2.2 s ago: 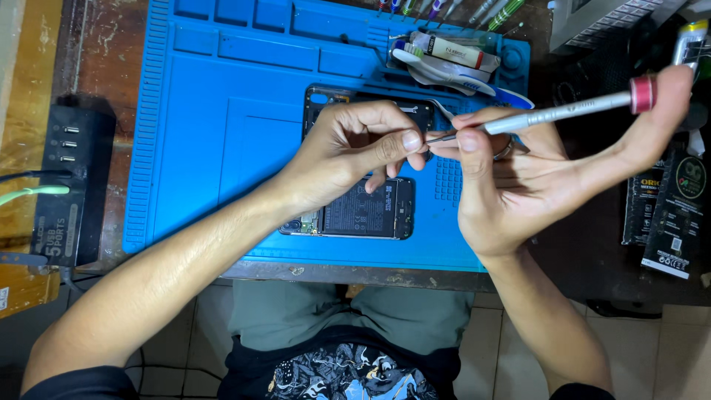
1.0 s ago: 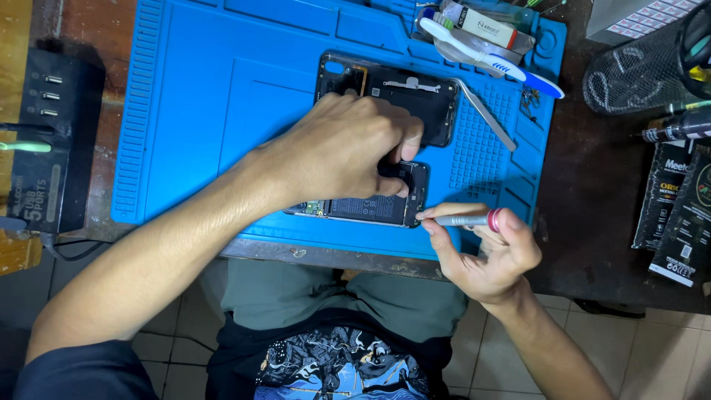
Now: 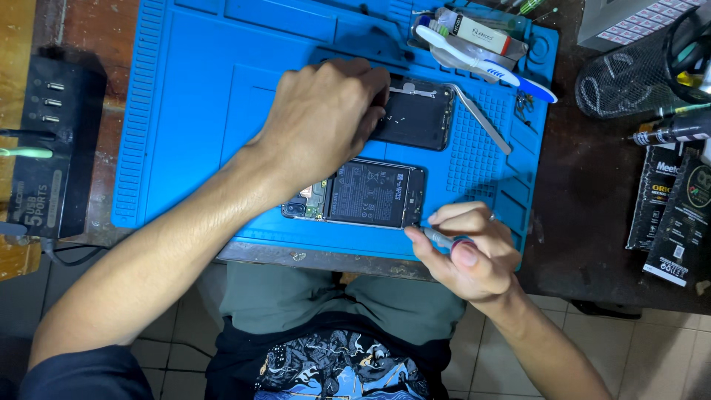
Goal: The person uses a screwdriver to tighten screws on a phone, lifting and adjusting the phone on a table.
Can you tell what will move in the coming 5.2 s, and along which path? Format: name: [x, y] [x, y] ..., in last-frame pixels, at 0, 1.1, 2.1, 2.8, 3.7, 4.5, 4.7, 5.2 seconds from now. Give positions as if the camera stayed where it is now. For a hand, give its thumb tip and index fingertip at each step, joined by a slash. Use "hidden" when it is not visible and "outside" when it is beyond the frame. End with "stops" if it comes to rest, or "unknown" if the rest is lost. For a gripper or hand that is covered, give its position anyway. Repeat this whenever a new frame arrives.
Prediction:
silver screwdriver with red cap: [444, 239] [449, 232] [452, 234] [482, 165] [470, 159] stops
opened phone with exposed battery: [354, 192] [354, 192] [354, 192] [387, 196] [402, 155] [392, 166] [387, 154] [409, 128]
left hand: [373, 105]/[367, 104] [361, 108]/[377, 105] [400, 126]/[381, 103] [380, 234]/[385, 163] [408, 113]/[423, 117] [413, 135]/[444, 132] [422, 140]/[420, 157] [429, 145]/[419, 149]
right hand: [406, 234]/[454, 247] [421, 226]/[478, 235] [422, 229]/[469, 237] [462, 160]/[491, 114] [459, 120]/[445, 111] [469, 140]/[476, 157] [468, 148]/[484, 163] [450, 158]/[470, 143]

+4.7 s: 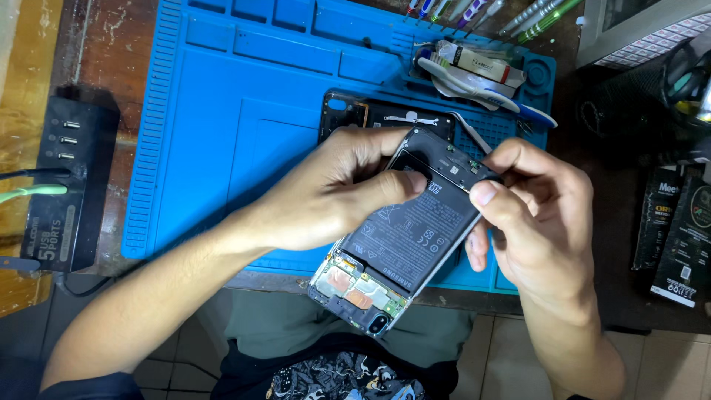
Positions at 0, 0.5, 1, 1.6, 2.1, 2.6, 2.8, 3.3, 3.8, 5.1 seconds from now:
silver screwdriver with red cap: [476, 202] [476, 202] [476, 202] [476, 202] [476, 202] [476, 202] [476, 202] [474, 207] [527, 197] [539, 191]
opened phone with exposed battery: [402, 231] [425, 206] [442, 222] [430, 272] [435, 260] [413, 213] [395, 221] [409, 228] [383, 230] [362, 228]
left hand: [428, 181]/[426, 197] [435, 187]/[426, 189] [433, 230]/[435, 213] [410, 286]/[432, 241] [424, 269]/[421, 239] [420, 174]/[414, 191] [422, 172]/[410, 192] [417, 226]/[386, 209] [418, 221]/[398, 204] [420, 144]/[415, 145]
right hand: [473, 185]/[489, 198] [456, 193]/[474, 178] [452, 234]/[475, 222] [442, 281]/[455, 255] [447, 260]/[453, 236] [452, 190]/[452, 172] [435, 196]/[440, 179] [459, 202]/[487, 156] [512, 190]/[573, 168] [494, 196]/[586, 154]

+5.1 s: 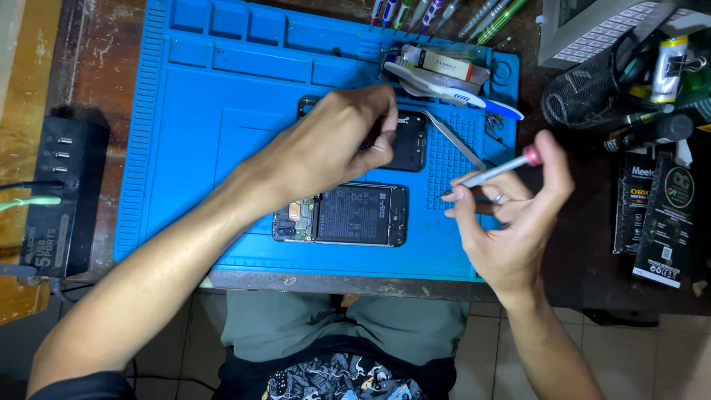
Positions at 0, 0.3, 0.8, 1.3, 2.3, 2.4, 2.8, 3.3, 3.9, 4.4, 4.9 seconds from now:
silver screwdriver with red cap: [491, 173] [557, 119] [554, 107] [497, 150] [411, 216] [411, 216] [408, 221] [402, 228] [409, 233] [412, 229] [411, 226]
left hand: [389, 141]/[383, 142] [411, 158]/[402, 121] [406, 156]/[407, 130] [416, 185]/[412, 161] [374, 223]/[394, 215] [374, 224]/[394, 214] [377, 222]/[396, 212] [358, 122]/[367, 121] [354, 136]/[345, 134] [341, 144]/[339, 144] [350, 142]/[349, 137]
right hand: [462, 186]/[537, 138] [499, 136]/[658, 72] [470, 149]/[613, 91] [457, 161]/[579, 112] [406, 225]/[436, 197] [410, 228]/[442, 198] [409, 235]/[437, 211] [405, 231]/[424, 205] [396, 233]/[426, 228] [401, 229]/[433, 221] [401, 228]/[439, 218]

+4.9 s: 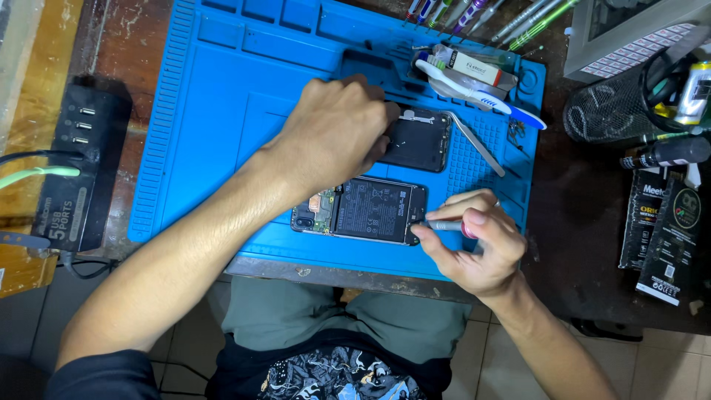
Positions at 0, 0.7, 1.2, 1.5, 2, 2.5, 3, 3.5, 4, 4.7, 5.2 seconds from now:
silver screwdriver with red cap: [447, 224] [441, 226] [440, 224] [433, 228] [456, 201] [574, 148] [541, 148] [541, 149] [521, 149] [459, 195] [452, 197]
left hand: [375, 136]/[375, 131] [385, 141]/[377, 127] [376, 128]/[376, 131] [376, 128]/[384, 128] [401, 148]/[416, 138] [423, 180]/[455, 155] [420, 182]/[455, 155] [414, 182]/[461, 149] [412, 184]/[458, 148] [402, 206]/[446, 178] [403, 203]/[439, 196]
right hand: [422, 226]/[468, 219] [423, 230]/[454, 222] [422, 226]/[456, 219] [410, 228]/[442, 227] [423, 216]/[483, 174] [506, 159]/[680, 121] [481, 159]/[638, 106] [479, 162]/[635, 107] [467, 163]/[599, 109] [429, 206]/[488, 175] [422, 210]/[474, 180]

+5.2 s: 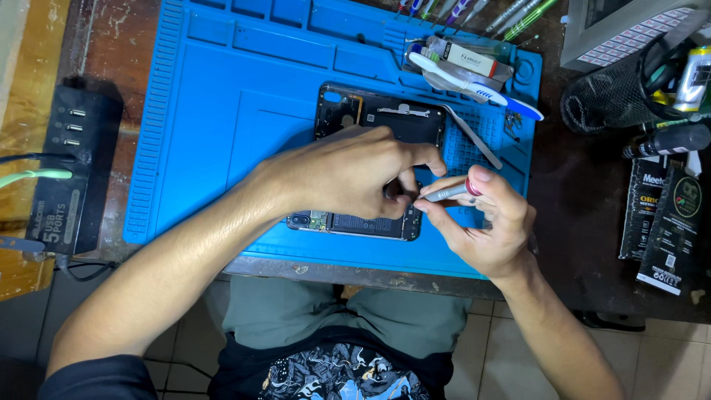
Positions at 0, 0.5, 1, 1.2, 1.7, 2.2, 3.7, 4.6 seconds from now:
left hand: [400, 199]/[436, 191] [399, 200]/[436, 188] [342, 111]/[350, 110] [361, 125]/[370, 126] [370, 133]/[385, 135] [377, 133]/[378, 120] [404, 107]/[380, 118] [422, 148]/[415, 161]
right hand: [420, 205]/[470, 175] [417, 206]/[465, 176] [431, 209]/[472, 188] [417, 200]/[467, 184] [440, 203]/[487, 179] [421, 203]/[465, 190] [419, 206]/[456, 187] [424, 204]/[465, 174]

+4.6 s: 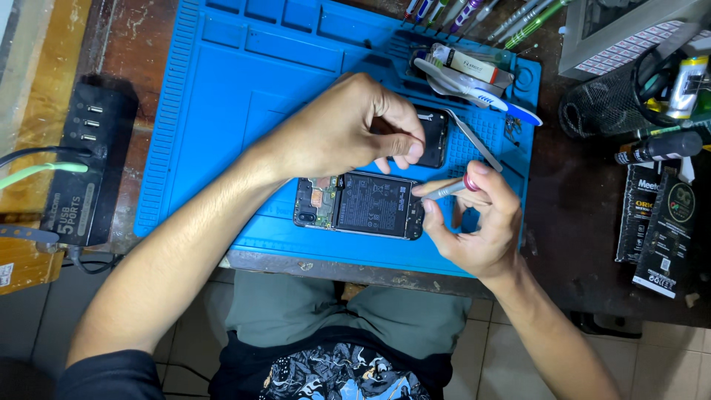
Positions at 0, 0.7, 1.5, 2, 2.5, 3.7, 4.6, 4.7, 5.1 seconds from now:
silver screwdriver with red cap: [449, 189] [591, 156] [581, 146] [576, 156] [485, 192] [461, 198] stops
left hand: [426, 148]/[420, 161] [453, 160]/[454, 173] [459, 157]/[461, 172] [458, 158]/[460, 171] [423, 193]/[434, 205] [407, 192]/[419, 208] [367, 124]/[378, 131] [383, 136]/[382, 137] [386, 144]/[383, 144]
right hand: [427, 203]/[467, 174] [546, 161]/[700, 130] [535, 153]/[689, 131] [521, 156]/[673, 136] [455, 197]/[526, 175] [444, 207]/[491, 179] [445, 207]/[483, 182] [440, 203]/[482, 182] [430, 206]/[487, 182]

